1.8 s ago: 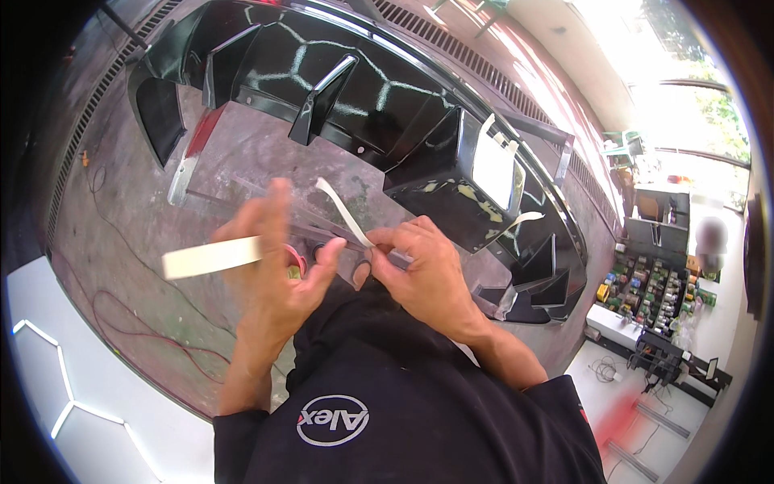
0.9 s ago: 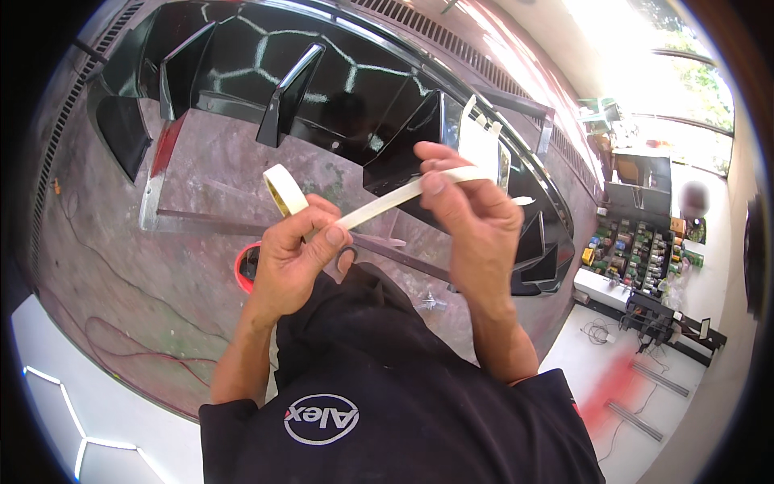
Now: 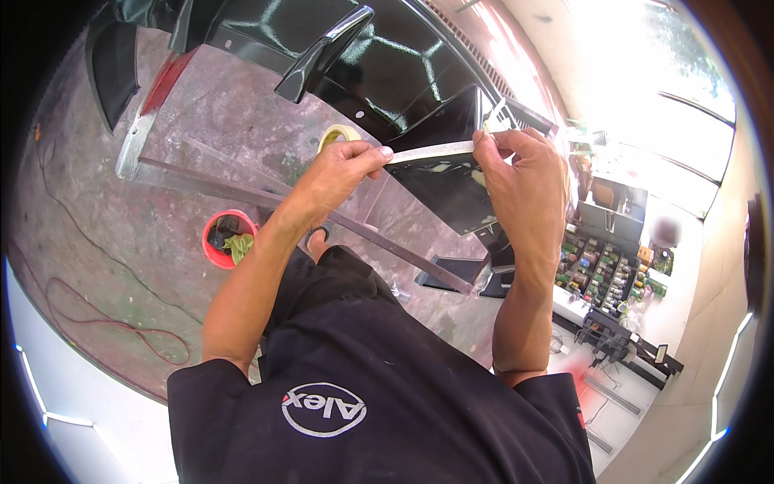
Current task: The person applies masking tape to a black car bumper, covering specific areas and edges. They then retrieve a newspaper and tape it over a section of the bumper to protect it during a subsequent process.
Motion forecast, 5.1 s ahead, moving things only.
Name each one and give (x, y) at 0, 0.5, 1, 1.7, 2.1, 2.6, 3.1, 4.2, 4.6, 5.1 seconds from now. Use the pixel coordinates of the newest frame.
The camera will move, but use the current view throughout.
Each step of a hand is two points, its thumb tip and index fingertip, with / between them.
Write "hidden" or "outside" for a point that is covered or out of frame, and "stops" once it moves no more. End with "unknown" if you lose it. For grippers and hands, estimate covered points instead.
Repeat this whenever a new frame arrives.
masking tape roll: (339, 138) (347, 137) (348, 137) (326, 147) (329, 143) (329, 139) (323, 146) (386, 117) (379, 115) (377, 122)
masking tape strip: (432, 151) (434, 153) (431, 154) (432, 153) (445, 151) (445, 149) (443, 152) (470, 150) stops
left hand: (388, 152)/(378, 175) (390, 155)/(379, 171) (389, 155)/(379, 172) (379, 151)/(372, 163) (401, 180)/(407, 152) (395, 170)/(406, 150) (385, 167)/(398, 154) (456, 162)/(466, 148) (445, 153)/(453, 144) (447, 158)/(451, 149)
right hand: (484, 136)/(491, 146) (483, 142)/(490, 153) (479, 144)/(489, 152) (488, 132)/(499, 158) (480, 132)/(491, 156) (486, 134)/(490, 153) (488, 140)/(491, 164) (490, 139)/(496, 167) (513, 153)/(506, 139) (489, 153)/(477, 142)

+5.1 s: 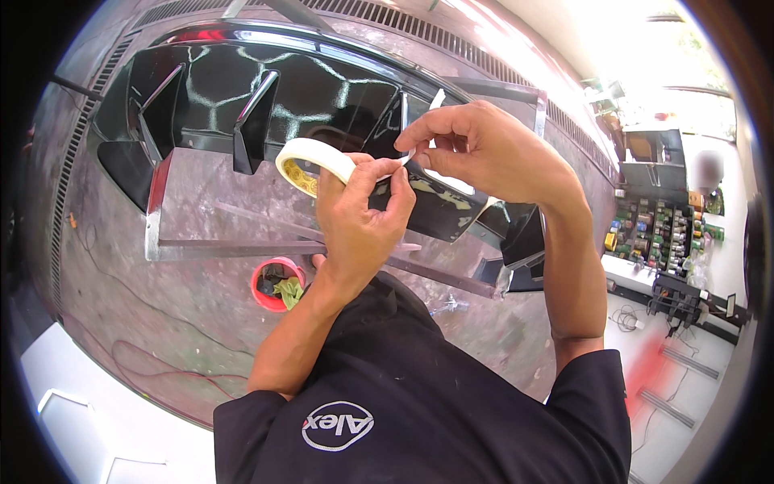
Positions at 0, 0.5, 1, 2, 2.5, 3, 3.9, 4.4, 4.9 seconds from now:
masking tape roll: (314, 168) (320, 177) (316, 194) (310, 195) (311, 191) (313, 192) (305, 186) (334, 222) (392, 251)
left hand: (396, 175)/(393, 165) (403, 180)/(397, 171) (398, 188)/(393, 174) (396, 196)/(391, 181) (399, 195)/(392, 172) (400, 205)/(393, 175) (371, 208)/(381, 178) (394, 246)/(405, 225) (469, 229)/(462, 217)
right hand: (422, 156)/(411, 149) (428, 153)/(409, 152) (422, 146)/(405, 154) (419, 151)/(404, 147) (423, 148)/(404, 150) (416, 150)/(405, 152) (409, 129)/(389, 131) (527, 198)/(519, 173) (497, 208)/(494, 197)

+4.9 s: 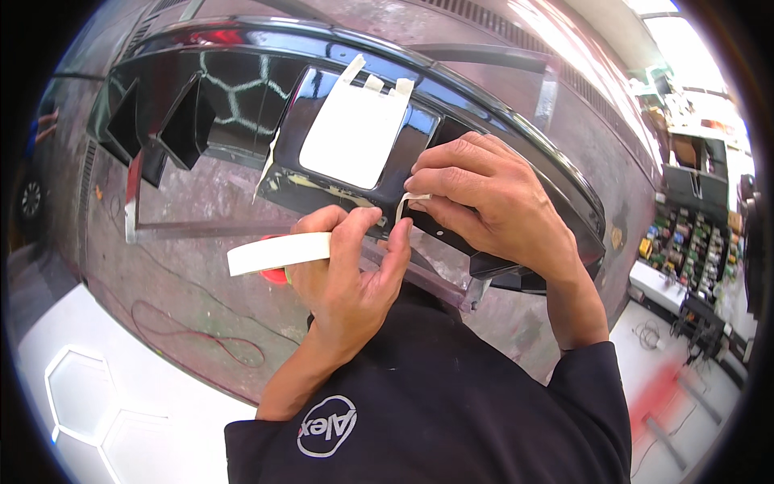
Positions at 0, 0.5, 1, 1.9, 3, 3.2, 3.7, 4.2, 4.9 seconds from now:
masking tape roll: (279, 253) (282, 252) (278, 240) (281, 227) (277, 246) (278, 246) (276, 245) (274, 242) (276, 231)
masking tape strip: (404, 202) (407, 197) (397, 203) (396, 213) (384, 201) (380, 200) (376, 203) (375, 201) (373, 190)
left hand: (397, 228)/(374, 214) (393, 215)/(371, 204) (386, 216)/(380, 195) (380, 218)/(394, 204) (378, 216)/(380, 202) (378, 216)/(378, 204) (375, 217)/(377, 204) (374, 215)/(373, 202) (377, 210)/(379, 196)
right hand: (426, 205)/(420, 189) (420, 206)/(419, 190) (410, 213)/(416, 193) (408, 215)/(419, 203) (397, 209)/(407, 190) (396, 206)/(403, 188) (390, 207)/(401, 189) (389, 208)/(401, 187) (393, 198)/(396, 183)

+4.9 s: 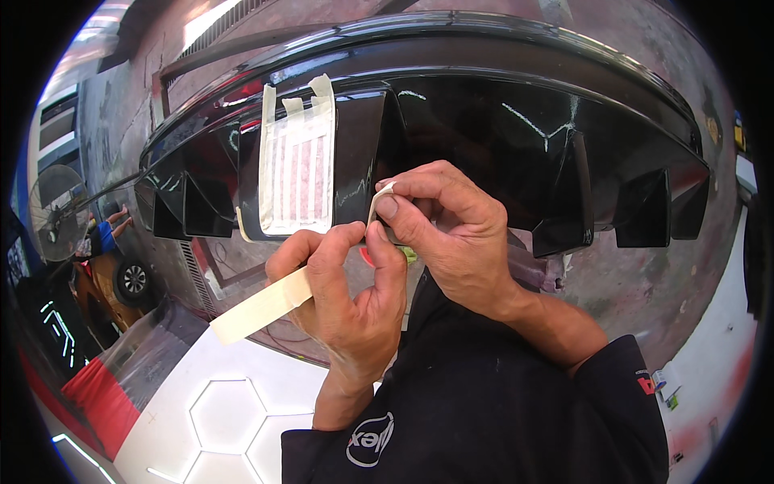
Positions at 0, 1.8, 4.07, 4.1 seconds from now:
masking tape roll: (261, 306) (349, 313) (640, 247) (637, 246)
masking tape strip: (376, 200) (421, 186) hidden hidden
left hand: (375, 230)/(355, 224) (403, 324)/(402, 317) (649, 255)/(641, 249) (647, 251)/(639, 246)
right hand: (384, 212)/(382, 192) (503, 354)/(505, 347) (694, 362)/(691, 352) (713, 360)/(713, 344)

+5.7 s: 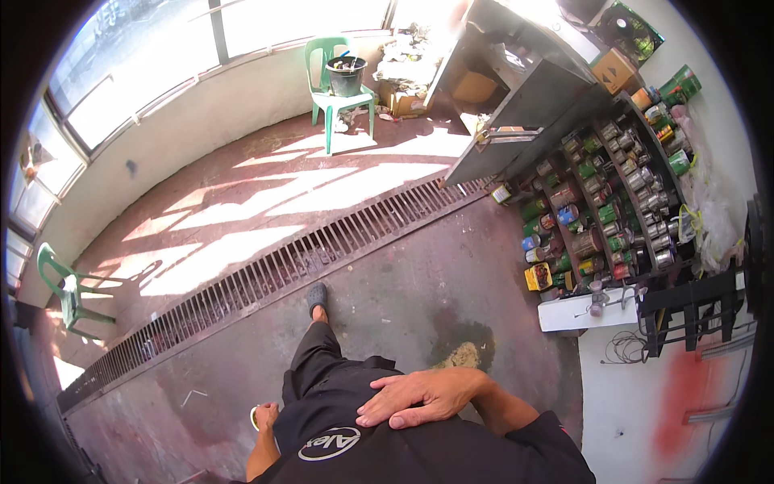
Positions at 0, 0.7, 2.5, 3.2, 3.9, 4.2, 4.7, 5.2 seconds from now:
masking tape roll: (255, 417) hidden hidden hidden hidden (361, 115) (409, 168) (395, 245)
newspaper sheet: hidden (504, 14) (506, 51) (468, 35) (422, 24) (403, 25) (366, 49) (380, 158)
left hand: (272, 398)/(273, 402) (313, 152)/(310, 159) (419, 99)/(418, 107) (452, 67)/(454, 74) (389, 87)/(388, 87) (366, 104)/(360, 103) (384, 154)/(380, 171) (367, 246)/(358, 259)
right hand: (395, 421)/(362, 417) (433, 87)/(429, 95) (523, 45)/(524, 46) (463, 66)/(464, 65) (399, 43)/(384, 33) (365, 43)/(360, 46) (302, 125)/(296, 134) (355, 208)/(356, 239)

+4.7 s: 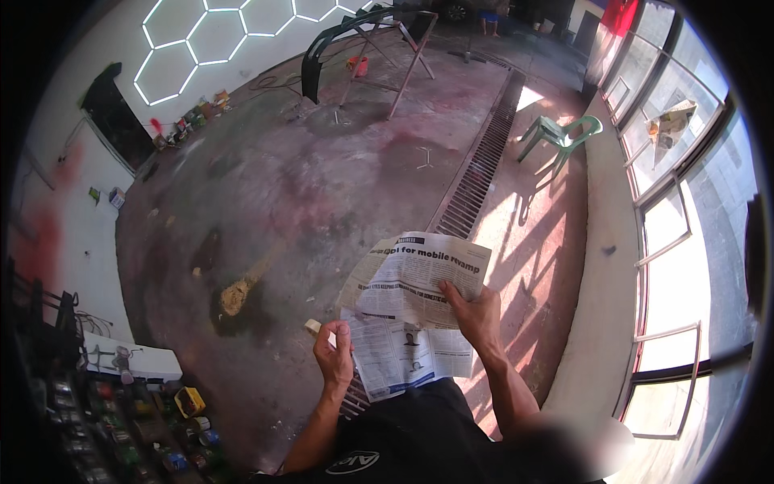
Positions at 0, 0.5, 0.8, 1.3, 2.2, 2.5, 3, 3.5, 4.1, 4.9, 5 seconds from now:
masking tape roll: (316, 329) (291, 228) (250, 197) (199, 118) (190, 85) (199, 67) (242, 29) (261, 22) (273, 13) (303, 4) (306, 3)
newspaper sheet: (411, 312) (295, 155) (255, 134) (214, 87) (210, 56) (218, 23) (247, 13) (253, 3) outside outside outside
left hand: (346, 324)/(346, 320) (309, 208)/(315, 213) (271, 190)/(276, 193) (200, 119)/(205, 122) (191, 83)/(196, 86) (206, 61)/(205, 65) (248, 28)/(248, 30) (265, 21)/(267, 22) (275, 12)/(278, 12) (305, 4)/(306, 4) (308, 4)/(309, 4)
right hand: (444, 287)/(446, 285) (336, 240)/(319, 210) (287, 176)/(282, 143) (219, 111)/(221, 110) (222, 57)/(218, 57) (234, 41)/(235, 41) (248, 30)/(251, 27) (265, 20)/(267, 19) (276, 11)/(278, 10) (305, 4)/(307, 3) (308, 3)/(310, 3)

